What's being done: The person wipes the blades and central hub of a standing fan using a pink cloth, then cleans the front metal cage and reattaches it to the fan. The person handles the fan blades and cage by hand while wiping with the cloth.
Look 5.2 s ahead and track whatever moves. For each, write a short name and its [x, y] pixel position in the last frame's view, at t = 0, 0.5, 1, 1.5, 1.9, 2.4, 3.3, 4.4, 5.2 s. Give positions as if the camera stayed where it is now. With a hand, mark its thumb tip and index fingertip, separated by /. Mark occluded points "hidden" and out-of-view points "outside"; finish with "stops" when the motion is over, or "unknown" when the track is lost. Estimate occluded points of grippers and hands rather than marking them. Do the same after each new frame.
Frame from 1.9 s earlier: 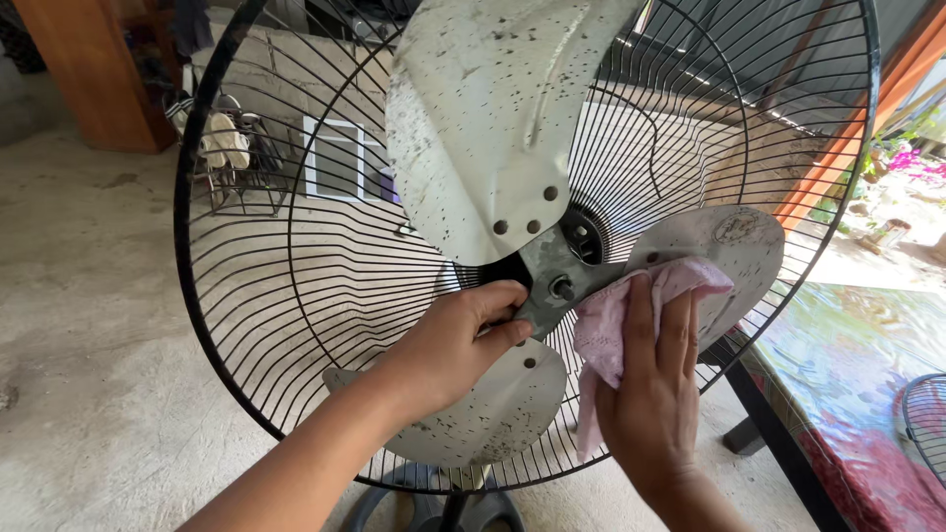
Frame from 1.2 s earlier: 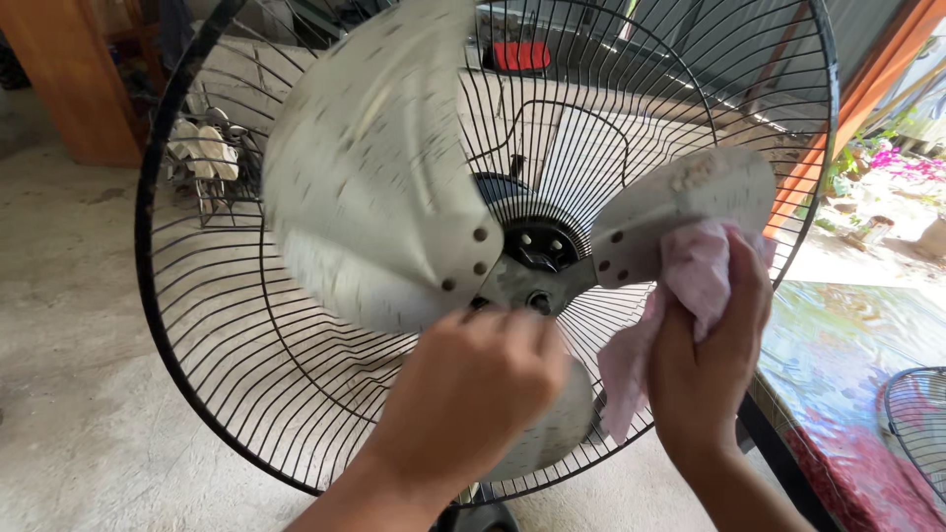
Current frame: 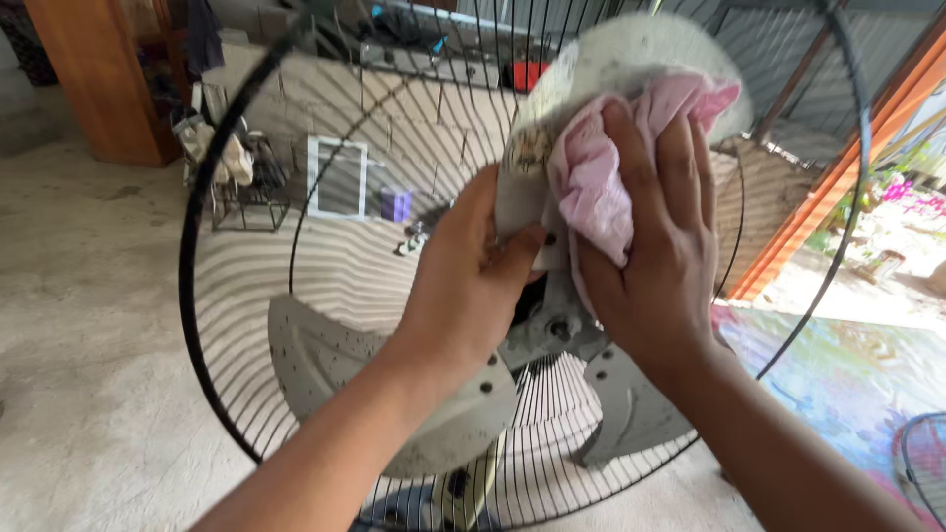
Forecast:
pink cloth: [621, 163] [637, 141] [576, 183] [665, 153] [683, 157] [688, 172] [563, 280] [682, 383] [678, 409]
standing fan with three metal blades: [556, 325] [550, 331] [550, 326] [553, 339] [551, 338] [556, 338] [515, 313] [539, 303] [537, 304]
left hand: [539, 235]/[542, 185] [533, 250]/[551, 198] [547, 254]/[567, 185] [555, 243]/[577, 167] [555, 242]/[572, 166] [540, 244]/[539, 159] [518, 265]/[536, 266] [248, 329]/[185, 293] [276, 278]/[294, 289]
right hand: [573, 225]/[617, 128] [588, 183]/[633, 84] [522, 225]/[532, 125] [655, 125]/[686, 74] [692, 123]/[710, 107] [703, 145]/[755, 113] [542, 281]/[599, 240] [713, 326]/[714, 328] [710, 354]/[729, 348]

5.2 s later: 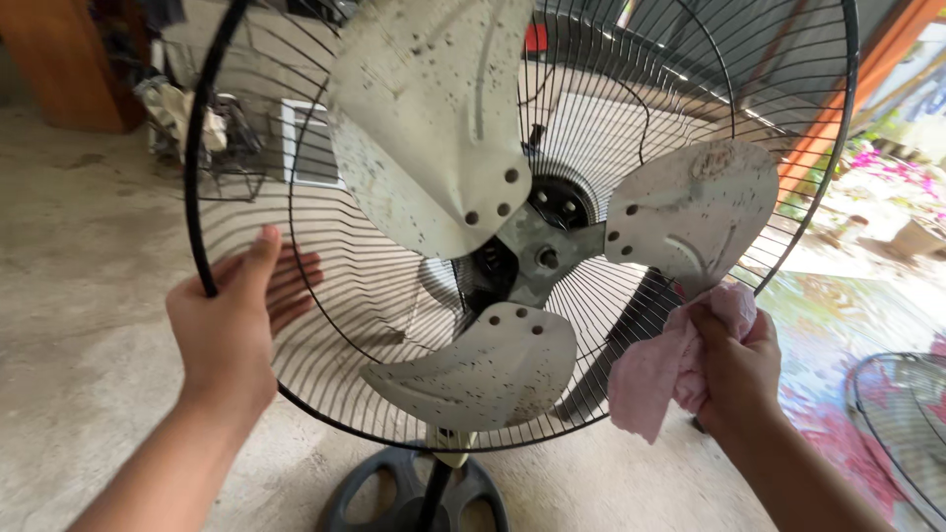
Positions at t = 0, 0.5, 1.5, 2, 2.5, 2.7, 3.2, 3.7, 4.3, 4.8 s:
pink cloth: [668, 359] [664, 374] [645, 394] [649, 395] [654, 440] [603, 446] [550, 351] [550, 357] [562, 336] [565, 322]
standing fan with three metal blades: [547, 257] [533, 255] [502, 254] [506, 249] [521, 235] [521, 235] [508, 239] [508, 248] [509, 259] [507, 256]
left hand: [273, 235]/[291, 247] [274, 208]/[284, 224] [273, 187]/[288, 206] [283, 240]/[290, 245] [434, 366]/[371, 320] [477, 373]/[420, 302] [491, 354]/[477, 329] [485, 345]/[451, 280] [473, 347]/[464, 288] [481, 345]/[470, 285]
right hand: [700, 307]/[718, 301] [707, 317]/[723, 316] [692, 344]/[708, 350] [689, 341]/[695, 346] [694, 382]/[683, 398] [645, 408]/[630, 396] [566, 375]/[572, 336] [565, 369]/[552, 327] [569, 364]/[551, 328] [565, 356]/[550, 318]

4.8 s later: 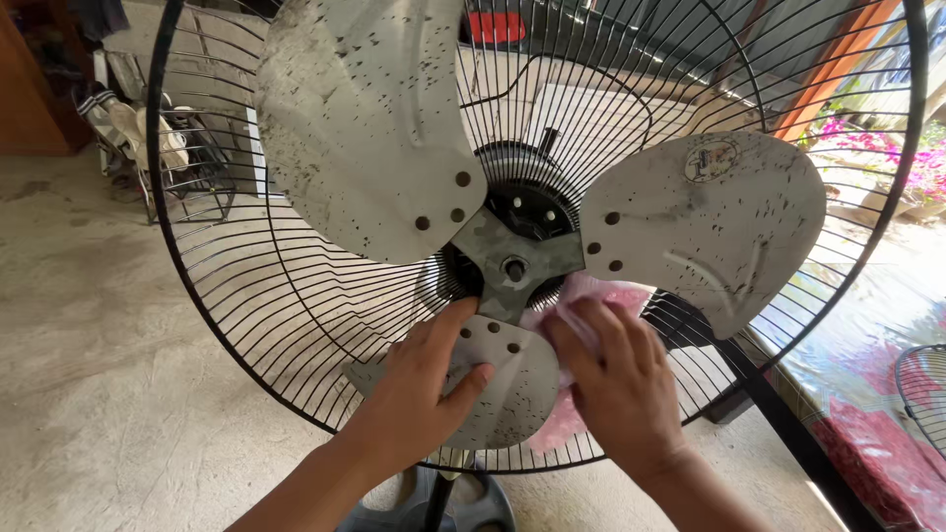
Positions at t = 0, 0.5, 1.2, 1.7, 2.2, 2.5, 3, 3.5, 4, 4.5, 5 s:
pink cloth: [576, 332] [546, 430] [491, 387] [495, 382] [519, 364] [482, 411] [516, 367] [503, 387] [477, 393] [514, 278] [540, 273]
standing fan with three metal blades: [513, 269] [511, 265] [523, 254] [529, 262] [536, 262] [544, 264] [541, 263] [546, 260] [527, 257] [515, 251] [509, 255]
left hand: [489, 368]/[470, 301] [467, 359]/[463, 282] [346, 282]/[164, 212] [342, 290]/[233, 228] [347, 294]/[223, 239] [350, 294]/[235, 237] [352, 293]/[240, 237] [357, 293]/[252, 236] [360, 288]/[217, 204] [465, 351]/[450, 240] [460, 348]/[452, 236]
right hand: [579, 369]/[560, 330] [563, 451]/[544, 409] [496, 412]/[488, 361] [471, 430]/[469, 366] [474, 412]/[485, 356] [451, 461]/[440, 407] [488, 420]/[483, 364] [459, 425]/[457, 380] [485, 430]/[458, 394] [504, 325]/[473, 272] [501, 308]/[487, 257]

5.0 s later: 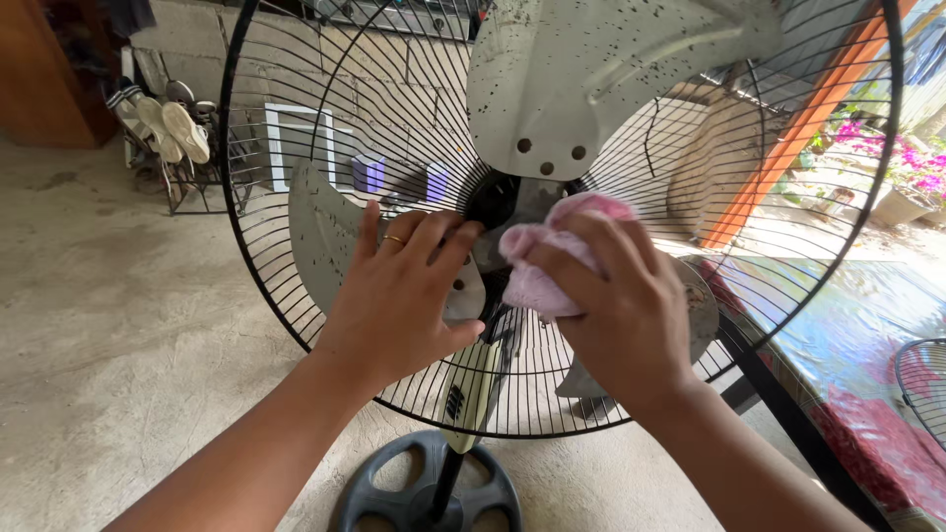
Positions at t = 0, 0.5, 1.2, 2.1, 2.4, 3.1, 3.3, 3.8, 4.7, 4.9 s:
pink cloth: [559, 254] [602, 221] [569, 168] [595, 192] [569, 245] [592, 200] [602, 210] [611, 154] [581, 118] [572, 156]
standing fan with three metal blades: [529, 236] [528, 243] [524, 242] [530, 238] [518, 233] [523, 239] [525, 240] [528, 258] stops
left hand: [477, 327]/[473, 219] [473, 332]/[469, 224] [475, 335]/[468, 226] [494, 154]/[506, 148] [498, 139]/[516, 135] [504, 148]/[523, 145] [496, 153]/[515, 151] [484, 161]/[502, 160] [363, 186]/[329, 159] [356, 197]/[296, 140]
right hand: [519, 289]/[509, 237] [535, 255]/[556, 185] [507, 244]/[505, 164] [584, 205]/[595, 116] [610, 212]/[630, 162] [680, 122]/[690, 128] [705, 121]/[727, 104] [726, 57]/[749, 56] [633, 20]/outside [587, 112]/[612, 47]

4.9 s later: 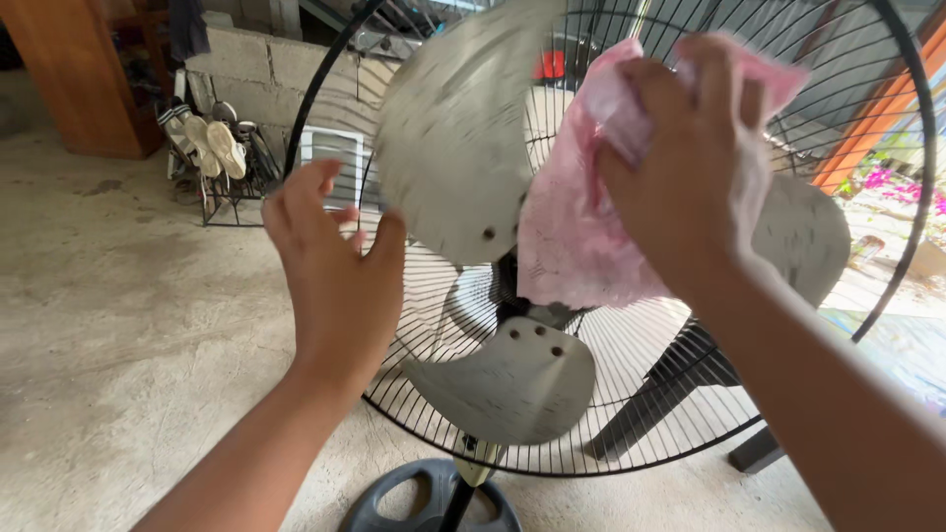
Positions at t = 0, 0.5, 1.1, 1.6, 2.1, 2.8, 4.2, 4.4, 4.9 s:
pink cloth: [599, 192] [576, 132] [599, 120] [630, 58] [724, 94] [783, 195] [683, 92] [647, 67] [521, 113]
standing fan with three metal blades: [553, 281] [549, 277] [551, 285] [555, 268] [570, 282] [592, 298] [564, 286] [563, 273] [572, 283]
left hand: [395, 222]/[345, 168] [352, 153]/[318, 71] [417, 33]/outside [433, 50]/outside [554, 26]/outside outside [413, 1]/outside [356, 40]/[360, 8] [364, 108]/[362, 85]
right hand: [614, 152]/[640, 95] [630, 38]/[628, 12] [624, 5]/[604, 2] [635, 29]/outside [743, 97]/outside [833, 187]/[884, 89] [679, 18]/outside [633, 3]/outside [469, 64]/[422, 21]

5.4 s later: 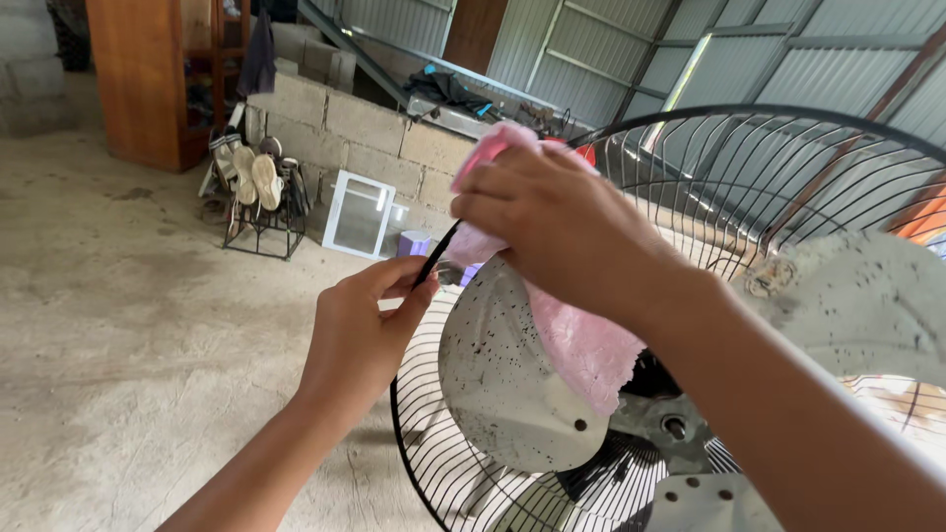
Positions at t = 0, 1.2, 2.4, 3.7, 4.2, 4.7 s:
pink cloth: [562, 288] [519, 411] outside [845, 430] [791, 446] [726, 445]
standing fan with three metal blades: [674, 427] [687, 409] [611, 375] [636, 400] [653, 409] [647, 411]
left hand: [433, 287]/[433, 269] [409, 374]/[405, 345] outside/[484, 486] [652, 480]/[666, 449] [655, 468]/[668, 439] [632, 460]/[649, 426]
right hand: [497, 262]/[456, 207] [432, 459]/[419, 374] outside [839, 426]/[844, 366] [763, 494]/[737, 440] [719, 469]/[689, 422]

